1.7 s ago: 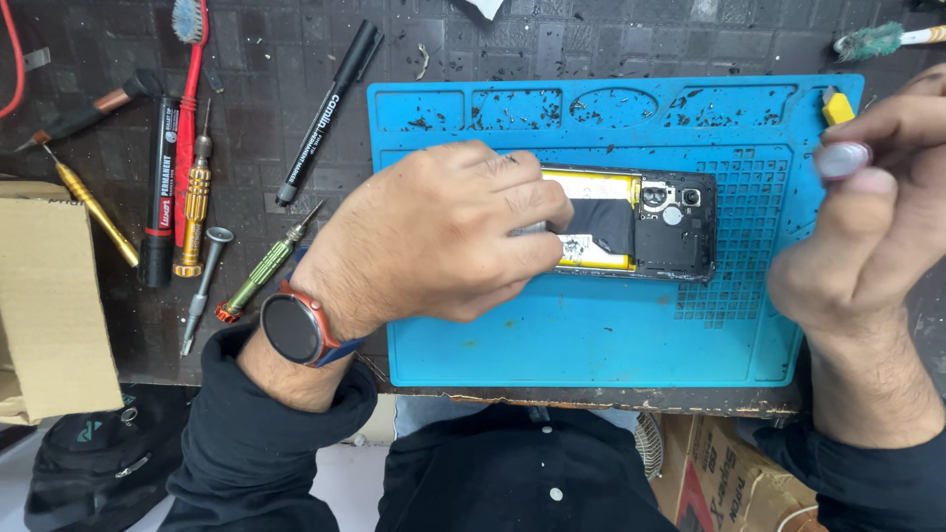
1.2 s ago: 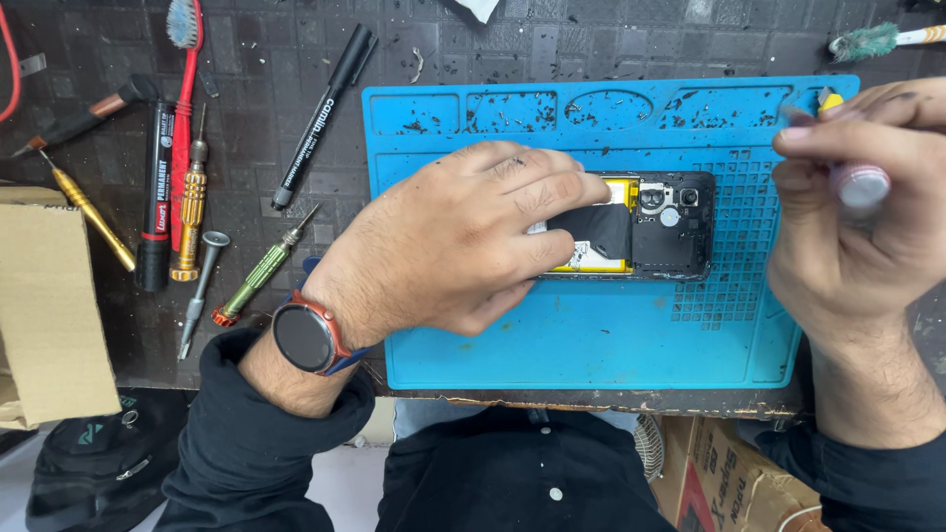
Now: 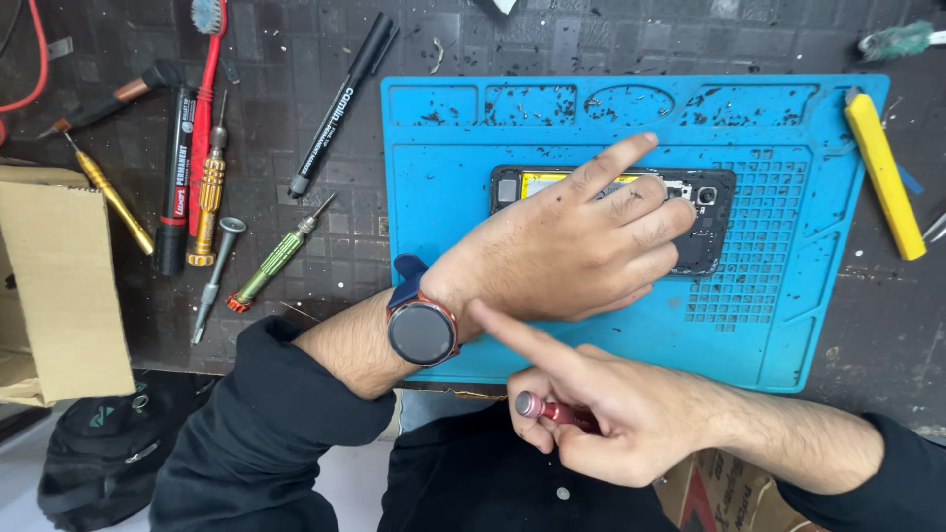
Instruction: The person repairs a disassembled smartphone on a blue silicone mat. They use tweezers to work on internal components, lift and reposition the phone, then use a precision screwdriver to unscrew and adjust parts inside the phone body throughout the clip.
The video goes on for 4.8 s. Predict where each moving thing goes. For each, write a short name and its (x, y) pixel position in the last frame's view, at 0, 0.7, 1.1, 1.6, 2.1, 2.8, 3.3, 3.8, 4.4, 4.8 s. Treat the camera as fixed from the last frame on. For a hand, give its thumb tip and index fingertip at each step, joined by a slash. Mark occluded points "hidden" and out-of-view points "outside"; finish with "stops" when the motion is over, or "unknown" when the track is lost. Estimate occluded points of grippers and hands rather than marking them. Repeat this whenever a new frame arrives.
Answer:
red precision screwdriver: (553, 411) (551, 401) (528, 394) (517, 371) hidden hidden (498, 374) stops
left hand: (647, 267)/(628, 243) (652, 270)/(636, 245) (651, 277)/(641, 241) (653, 278)/(647, 231) (651, 277)/(641, 231) (648, 281)/(638, 234) (644, 286)/(635, 234) stops
right hand: (571, 434)/(487, 304) (557, 427)/(458, 325) (521, 417)/(465, 325) (518, 392)/(448, 298) (503, 387)/(412, 308) (483, 405)/(404, 371) (484, 381)/(474, 303) (487, 381)/(463, 304) (480, 380)/(457, 292) (481, 386)/(457, 301)

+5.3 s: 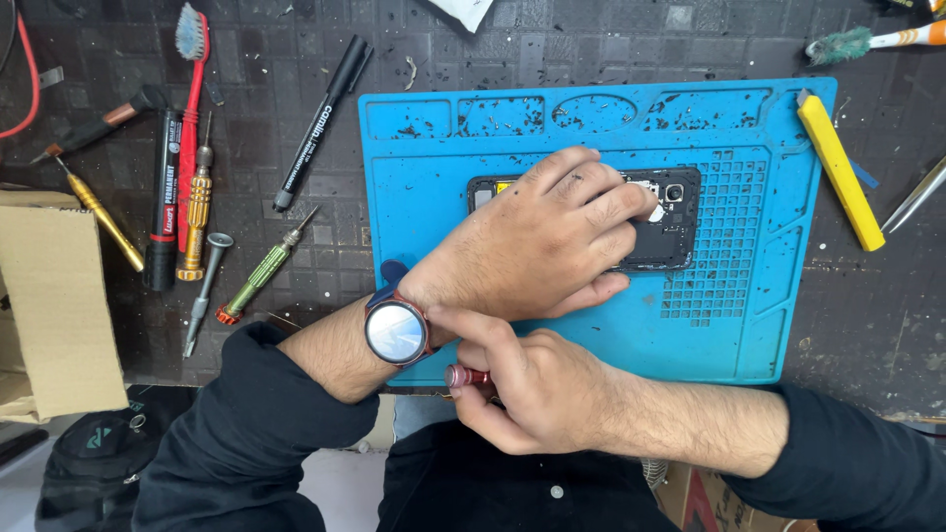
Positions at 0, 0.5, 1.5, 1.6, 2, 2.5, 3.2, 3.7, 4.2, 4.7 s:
red precision screwdriver: (476, 378) (893, 186) (717, 85) (754, 76) (803, 74) (760, 112) (703, 138) (707, 136) stops
left hand: (618, 288)/(607, 237) (623, 276)/(608, 247) (617, 282)/(603, 243) (616, 282)/(601, 245) (607, 289)/(593, 249) (598, 286)/(594, 231) (601, 285)/(592, 235) (598, 283)/(591, 233) (599, 283)/(594, 231) (596, 283)/(624, 223)
right hand: (464, 389)/(448, 317) (800, 156)/(802, 134) (725, 87)/(722, 84) (773, 76)/(754, 78) (931, 6)/(812, 51) (730, 145)/(793, 42) (662, 151)/(761, 81) (660, 149)/(768, 75) (661, 146)/(768, 59) (660, 143)/(776, 51)

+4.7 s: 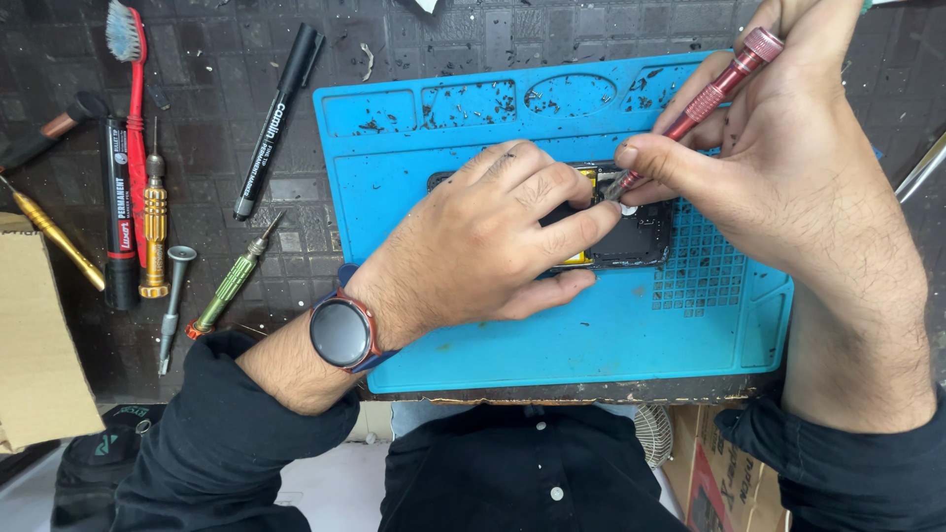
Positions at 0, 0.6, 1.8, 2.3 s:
red precision screwdriver: (692, 115) (758, 98) (700, 141) (701, 139)
left hand: (577, 281)/(603, 217) (581, 282)/(601, 217) (577, 284)/(581, 207) (573, 284)/(580, 213)
right hand: (639, 128)/(759, 19) (691, 129)/(805, 38) (657, 158)/(751, 80) (658, 154)/(751, 81)

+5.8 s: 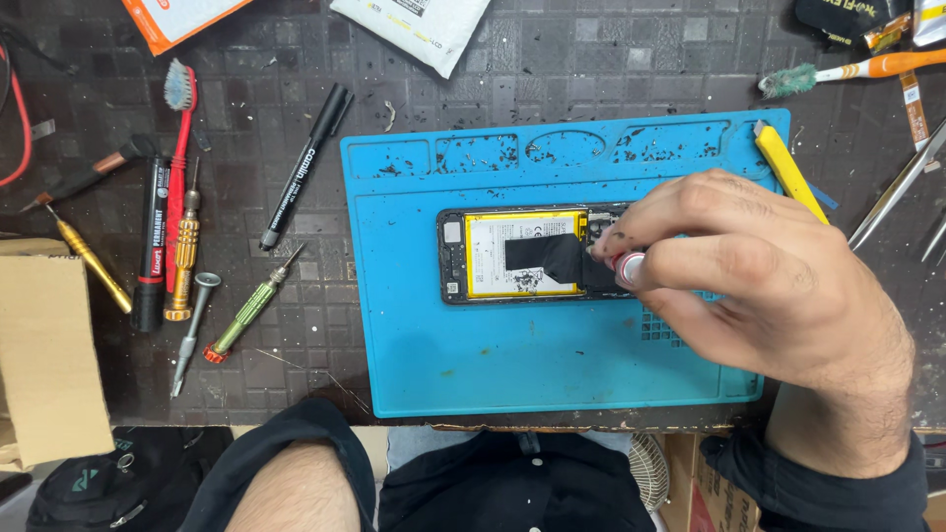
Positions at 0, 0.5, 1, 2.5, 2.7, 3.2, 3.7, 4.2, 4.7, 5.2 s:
red precision screwdriver: (618, 265) (617, 254) (607, 257) (612, 250) (615, 246) (622, 241) (616, 251) (616, 246) (614, 247) (611, 257)
right hand: (631, 277)/(644, 255) (619, 273)/(632, 248) (607, 279)/(624, 250) (600, 267)/(630, 244) (607, 255)/(646, 233) (599, 258)/(645, 225) (598, 266)/(638, 232) (600, 263)/(634, 229) (611, 265)/(637, 245) (598, 280)/(623, 253)

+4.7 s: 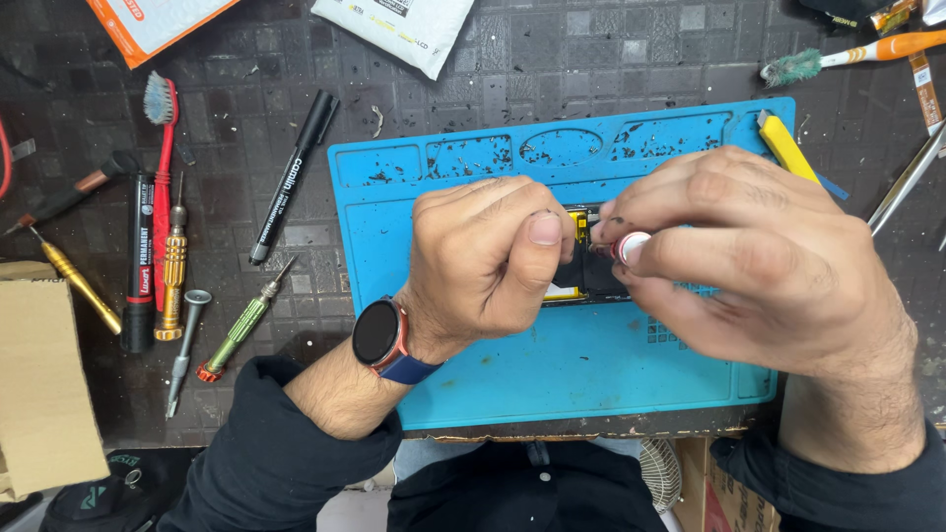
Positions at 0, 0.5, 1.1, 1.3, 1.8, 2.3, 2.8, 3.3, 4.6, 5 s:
red precision screwdriver: (621, 248) (618, 259) (617, 257) (619, 259) (619, 249) (622, 255) (645, 203) (557, 174) (787, 211) (776, 252)
right hand: (618, 267)/(647, 246) (604, 283)/(632, 255) (614, 275)/(642, 252) (615, 277)/(634, 260) (610, 273)/(639, 242) (613, 282)/(635, 257) (644, 202)/(687, 170) (581, 189)/(599, 184) (776, 211)/(772, 186) (759, 249)/(860, 212)

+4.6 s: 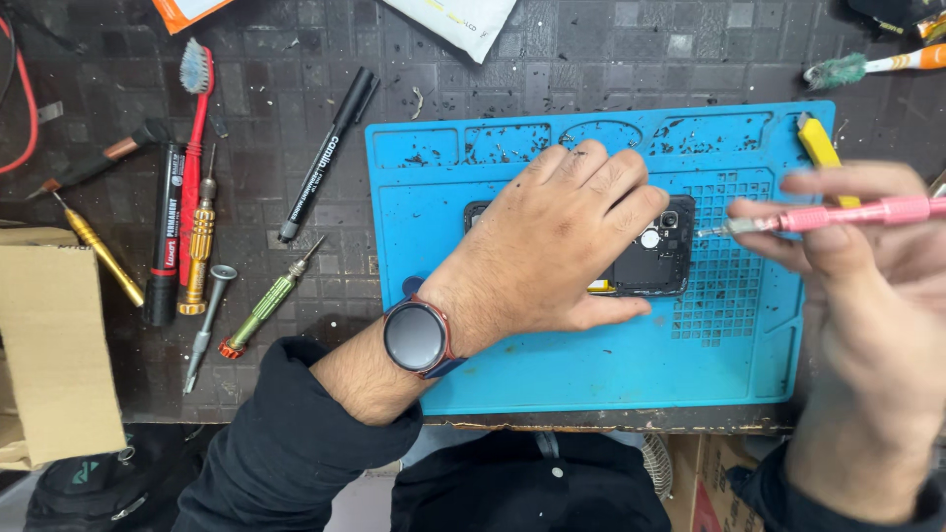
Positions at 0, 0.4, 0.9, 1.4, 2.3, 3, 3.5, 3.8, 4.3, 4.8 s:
red precision screwdriver: (828, 217) (806, 257) (799, 259) (813, 273) (767, 338) (765, 333) (771, 328) (771, 330) (767, 329) (840, 324)
right hand: (819, 216)/(812, 192) (790, 253)/(893, 222) (777, 249)/(879, 223) (774, 269)/(900, 245) (713, 311)/(794, 323) (737, 327)/(851, 344) (753, 323)/(875, 351) (755, 311)/(862, 339) (759, 317)/(861, 359) (803, 332)/(913, 328)

